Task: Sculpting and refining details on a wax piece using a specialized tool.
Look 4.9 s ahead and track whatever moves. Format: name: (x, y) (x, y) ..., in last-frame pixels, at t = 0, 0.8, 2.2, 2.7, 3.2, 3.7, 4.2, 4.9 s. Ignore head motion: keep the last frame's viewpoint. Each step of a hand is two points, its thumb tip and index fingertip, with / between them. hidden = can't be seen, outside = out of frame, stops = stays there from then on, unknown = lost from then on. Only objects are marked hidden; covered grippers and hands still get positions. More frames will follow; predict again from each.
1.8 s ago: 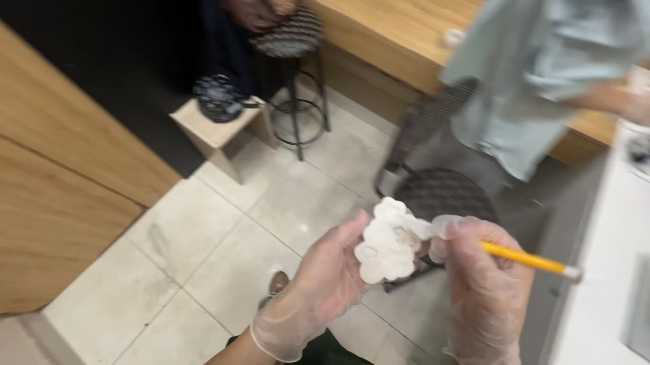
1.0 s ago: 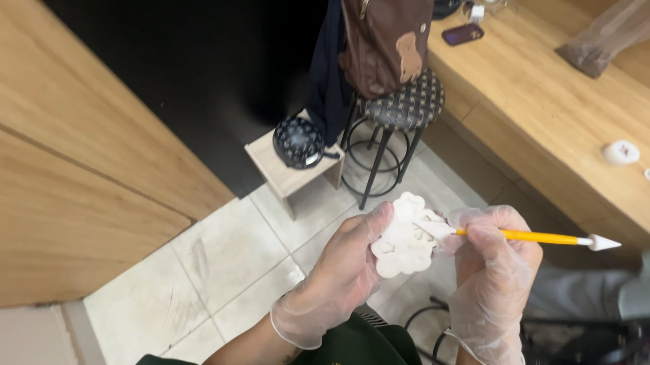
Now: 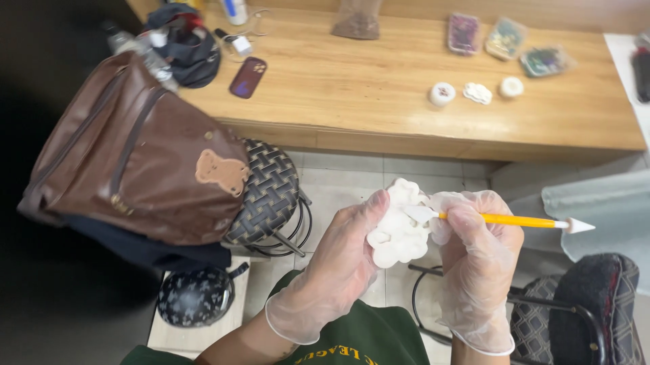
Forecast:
white flower-shaped silicone mold with wax: (400, 224) (403, 204) (400, 214) (396, 205) (401, 207) (414, 169) (452, 105) (522, 67)
yellow sculpting tool with white tips: (498, 219) (487, 205) (438, 234) (401, 232) (494, 209) (527, 158) (599, 108) outside
left hand: (378, 193)/(412, 198) (387, 171)/(420, 185) (385, 185)/(414, 194) (378, 188)/(413, 198) (377, 177)/(409, 186) (394, 144)/(424, 147) (436, 76)/(461, 89) (513, 35)/(533, 61)
right hand: (460, 210)/(459, 210) (457, 198)/(456, 211) (414, 225)/(423, 196) (388, 219)/(398, 198) (451, 192)/(442, 192) (496, 146)/(475, 144) (573, 93)/(552, 95) outside

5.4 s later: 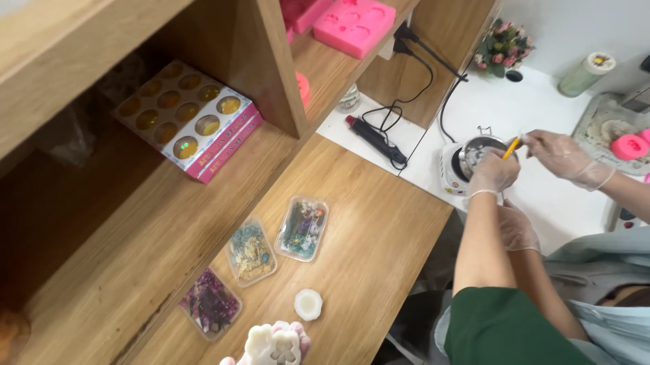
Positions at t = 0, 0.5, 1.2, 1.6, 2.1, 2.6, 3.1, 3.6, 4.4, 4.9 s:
white flower-shaped silicone mold with wax: outside (305, 352) outside outside outside outside outside outside outside outside
yellow sculpting tool with white tips: (509, 151) (509, 154) outside outside outside outside outside outside outside outside
right hand: (495, 152)/(495, 150) (495, 147)/(495, 150) outside outside outside outside outside outside outside outside

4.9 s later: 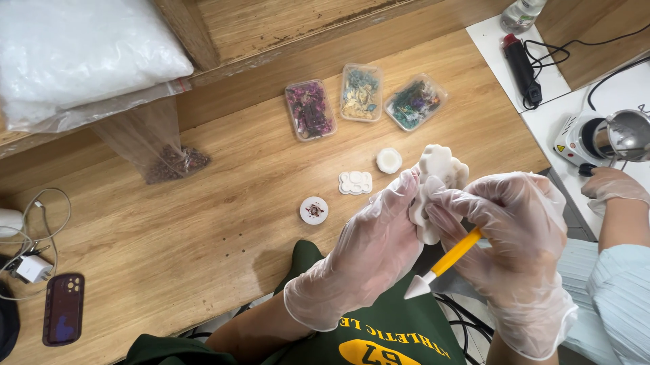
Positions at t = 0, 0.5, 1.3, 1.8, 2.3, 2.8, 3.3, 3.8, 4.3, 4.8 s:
white flower-shaped silicone mold with wax: (435, 191) (433, 188) (403, 174) (386, 173) (421, 166) (423, 170) (386, 214) (361, 205) (372, 199) (377, 199)
yellow sculpting tool with white tips: (464, 245) (484, 244) (644, 159) outside outside (547, 179) (527, 297) (499, 266) (482, 250) (477, 240)
left hand: (401, 173)/(449, 172) (399, 169)/(448, 157) (367, 147)/(402, 151) (360, 140)/(391, 149) (374, 147)/(401, 149) (368, 152)/(429, 134) (330, 209)/(389, 158) (313, 203)/(364, 150) (327, 198)/(376, 149) (333, 191)/(386, 156)
right hand: (435, 213)/(452, 199) (443, 205)/(463, 199) (612, 133)/(614, 142) outside/(643, 163) (627, 128)/(630, 130) (594, 161)/(519, 159) (483, 256)/(485, 275) (462, 230)/(460, 257) (450, 220)/(449, 242) (448, 217)/(445, 234)

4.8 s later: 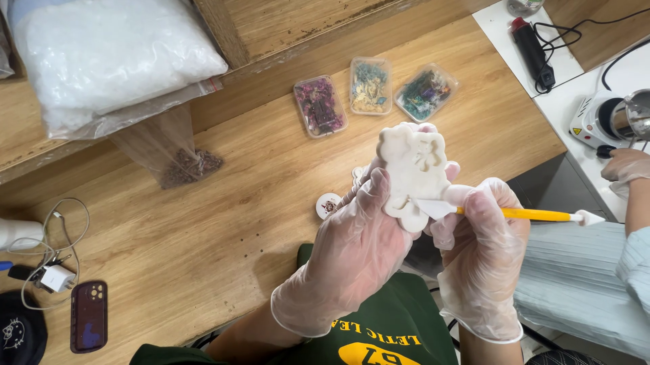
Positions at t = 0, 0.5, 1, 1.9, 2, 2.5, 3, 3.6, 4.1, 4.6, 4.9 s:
white flower-shaped silicone mold with wax: (413, 175) (413, 177) (411, 183) (402, 176) (396, 173) (400, 167) (395, 163) (388, 164) (399, 154) (410, 145) (452, 158)
yellow sculpting tool with white tips: (512, 213) (517, 214) (516, 210) (541, 211) (571, 224) (471, 255) (494, 262) (648, 164) outside outside outside
left hand: (372, 169)/(418, 134) (368, 169)/(420, 141) (374, 175)/(424, 153) (365, 165)/(410, 141) (356, 164)/(403, 135) (363, 164)/(404, 132) (357, 159)/(397, 125) (358, 152)/(387, 135) unknown
right hand: (481, 192)/(477, 210) (482, 194)/(480, 207) (475, 192)/(476, 207) (529, 185)/(508, 199) (585, 194)/(525, 216) (411, 215)/(431, 195) (433, 214)/(450, 220) (607, 131)/(609, 138) outside outside outside

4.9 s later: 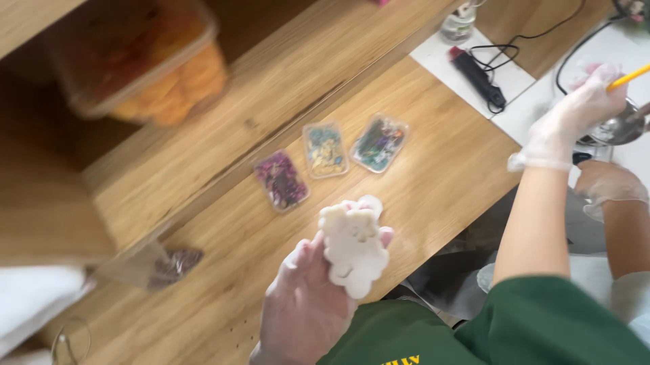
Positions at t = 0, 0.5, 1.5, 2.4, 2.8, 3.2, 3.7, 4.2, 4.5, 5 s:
white flower-shaped silicone mold with wax: (353, 249) (362, 341) outside outside outside outside outside outside outside (290, 349)
yellow sculpting tool with white tips: (620, 82) (524, 313) outside outside outside outside outside (284, 285) (246, 309) (336, 250)
left hand: (297, 245)/(347, 212) (304, 312)/(364, 261) outside/(282, 316) outside/(310, 297) outside/(281, 303) outside/(277, 313) outside/(271, 311) (205, 354)/(282, 330) (228, 346)/(308, 324) (243, 317)/(313, 297)
right hand: (613, 68)/(599, 70) (590, 323)/(482, 304) outside outside outside outside outside (335, 301)/(304, 253) (341, 301)/(303, 272) (351, 261)/(322, 246)

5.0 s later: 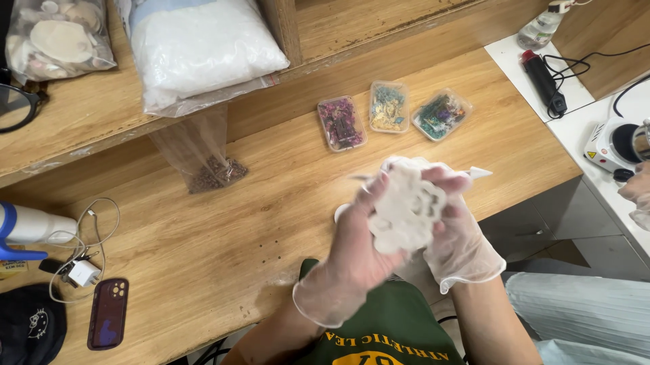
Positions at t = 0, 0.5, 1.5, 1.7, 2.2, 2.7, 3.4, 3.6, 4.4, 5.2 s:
white flower-shaped silicone mold with wax: (407, 209) (413, 215) (394, 237) (397, 242) (391, 205) (396, 208) (389, 221) (389, 223) (385, 230) (393, 236)
yellow sculpting tool with white tips: (421, 175) (470, 178) (449, 226) (450, 225) (457, 221) (455, 218) (466, 221) (471, 222) (452, 225) (466, 230)
left hand: (378, 168)/(436, 171) (385, 181)/(440, 182) (377, 191)/(384, 208) (373, 192)/(387, 211) (348, 183)/(364, 191) (369, 195)/(391, 213) (371, 195)/(387, 206) (368, 195)/(389, 206) (368, 195)/(368, 218) (376, 200)/(387, 211)
right hand: (436, 185)/(406, 172) (429, 170)/(415, 172) (403, 204)/(397, 214) (403, 207)/(391, 215) (410, 198)/(389, 198) (405, 215)/(392, 201) (420, 202)/(406, 203) (426, 203)/(409, 204) (407, 219)/(397, 208) (418, 208)/(407, 211)

